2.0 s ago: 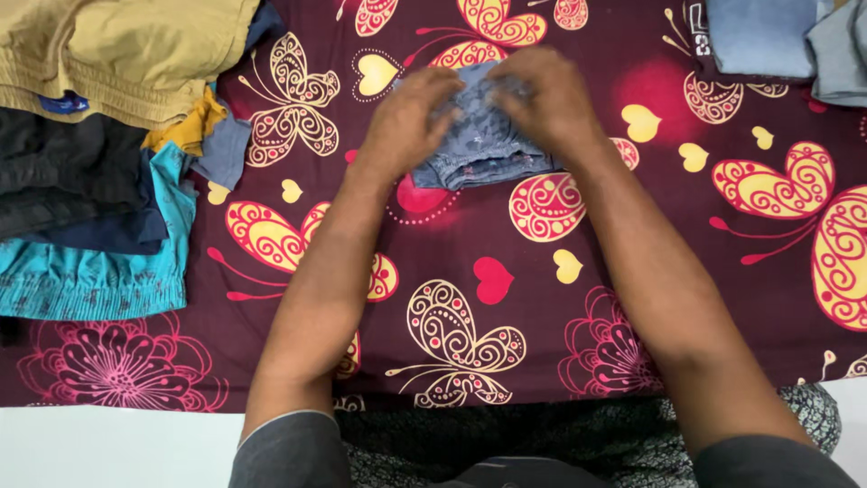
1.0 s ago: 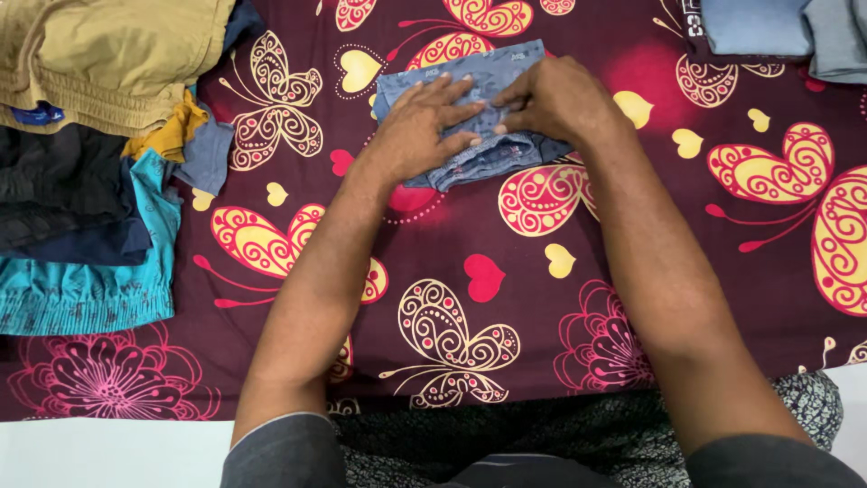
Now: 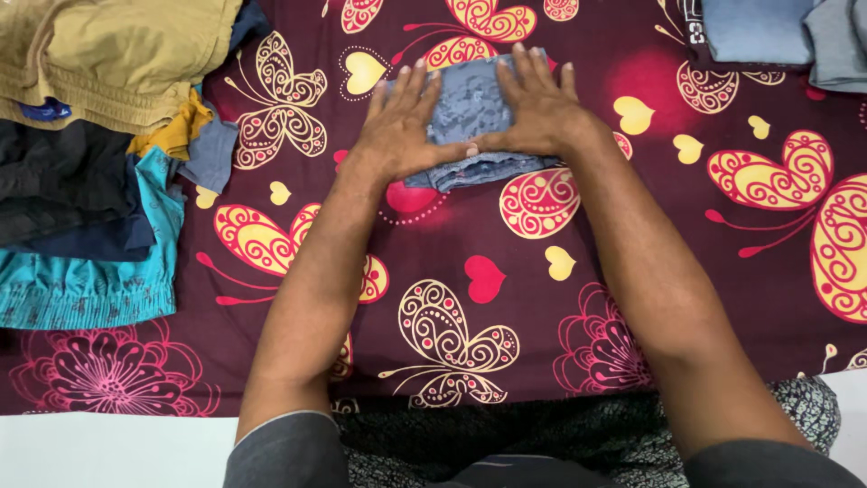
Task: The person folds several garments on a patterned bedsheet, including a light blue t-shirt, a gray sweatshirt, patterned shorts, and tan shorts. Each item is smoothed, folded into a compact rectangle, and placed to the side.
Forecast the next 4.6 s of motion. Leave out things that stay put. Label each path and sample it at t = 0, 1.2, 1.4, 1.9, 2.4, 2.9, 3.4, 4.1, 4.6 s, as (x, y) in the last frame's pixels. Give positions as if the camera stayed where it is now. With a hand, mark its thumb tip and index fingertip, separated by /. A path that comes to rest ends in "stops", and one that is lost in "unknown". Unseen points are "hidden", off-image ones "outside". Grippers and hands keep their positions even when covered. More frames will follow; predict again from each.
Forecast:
left hand: (471, 154)/(432, 72) (456, 137)/(449, 82) (445, 146)/(421, 95) (442, 139)/(430, 88) (446, 148)/(438, 92) (404, 109)/(390, 67) (394, 102)/(360, 59) (393, 80)/(347, 40) (389, 97)/(373, 87)
right hand: (473, 148)/(502, 58) (459, 118)/(472, 57) (465, 120)/(505, 63) (447, 114)/(484, 53) (455, 122)/(477, 58) (487, 93)/(523, 34) (505, 75)/(566, 21) (503, 45)/(561, 4) (505, 71)/(524, 54)

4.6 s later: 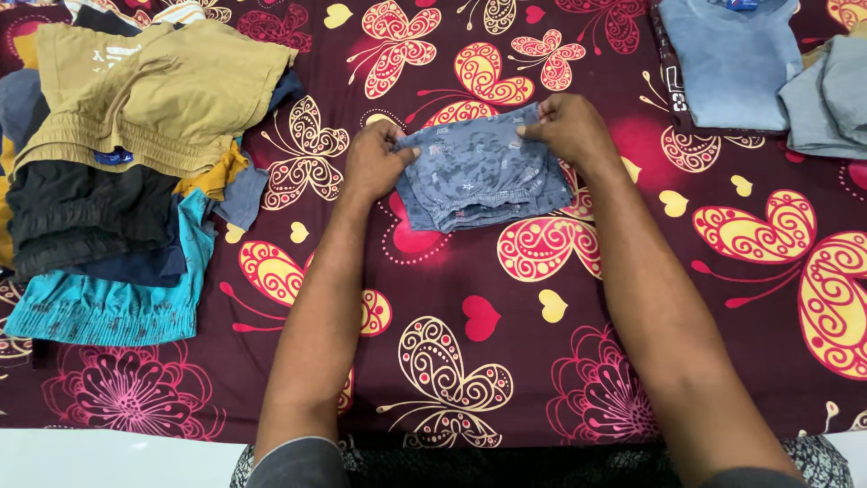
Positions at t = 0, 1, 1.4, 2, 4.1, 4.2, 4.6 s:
blue patterned shorts: (481, 169) (476, 167) (472, 164) (472, 164) (858, 127) (836, 122) (836, 122)
left hand: (416, 152)/(401, 143) (441, 159)/(437, 137) (438, 148)/(389, 115) (418, 128)/(382, 97) (865, 82)/(850, 31) (858, 124)/(860, 68) (843, 139)/(833, 83)
right hand: (521, 133)/(538, 120) (496, 159)/(490, 126) (486, 139)/(530, 89) (501, 115)/(544, 73) unknown

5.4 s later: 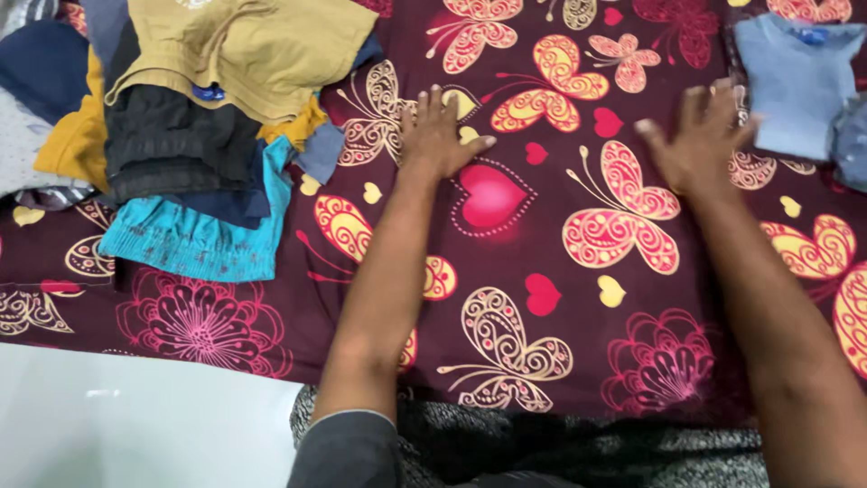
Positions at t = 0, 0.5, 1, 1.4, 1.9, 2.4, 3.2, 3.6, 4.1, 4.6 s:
tan shorts with white print: (241, 47) (241, 47) (251, 72) (249, 61) (512, 90) (553, 142) (544, 171) (556, 177) (559, 175) (558, 169)
left hand: (491, 142)/(450, 91) (291, 51)/(223, 73) (249, 57)/(210, 94) (262, 38)/(263, 30) (541, 167)/(544, 136) (508, 151)/(511, 118) (454, 125)/(430, 96) (447, 120)/(448, 69) (449, 118)/(449, 81) (453, 120)/(449, 77)
right hand: (644, 125)/(699, 88) (385, 128)/(415, 75) (356, 97)/(364, 76) (357, 95)/(352, 78) (639, 55)/(628, 29) (660, 156)/(647, 134) (552, 65)/(556, 55) (526, 70)/(531, 69) (525, 83)/(522, 79) (539, 74)/(530, 69)

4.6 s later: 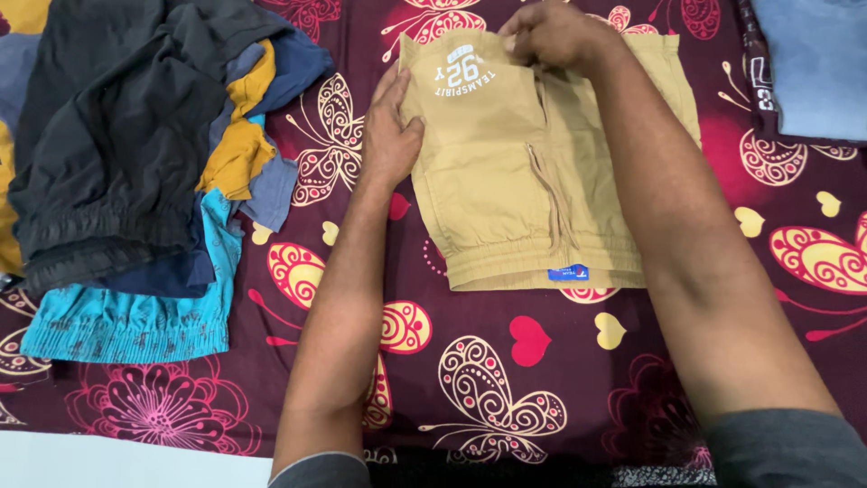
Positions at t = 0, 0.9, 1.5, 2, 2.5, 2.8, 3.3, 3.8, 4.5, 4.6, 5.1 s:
tan shorts with white print: (545, 157) (539, 158) (539, 158) (539, 158) (539, 158) (539, 158) (539, 158) (556, 141) (485, 144) (486, 143) (485, 152)
left hand: (416, 120)/(403, 69) (444, 118)/(422, 84) (450, 129)/(428, 83) (475, 152)/(447, 98) (530, 185)/(509, 125) (542, 164)/(512, 115) (563, 159)/(522, 113) (616, 152)/(596, 127) (405, 102)/(385, 83) (411, 105)/(383, 85) (444, 123)/(391, 89)
right hand: (511, 50)/(500, 44) (437, 134)/(458, 69) (450, 135)/(476, 78) (604, 79)/(651, 34) (557, 130)/(587, 70) (573, 129)/(611, 76) (634, 116)/(709, 86) (659, 87)/(653, 51) (411, 140)/(413, 103) (407, 169)/(422, 111) (492, 73)/(501, 71)

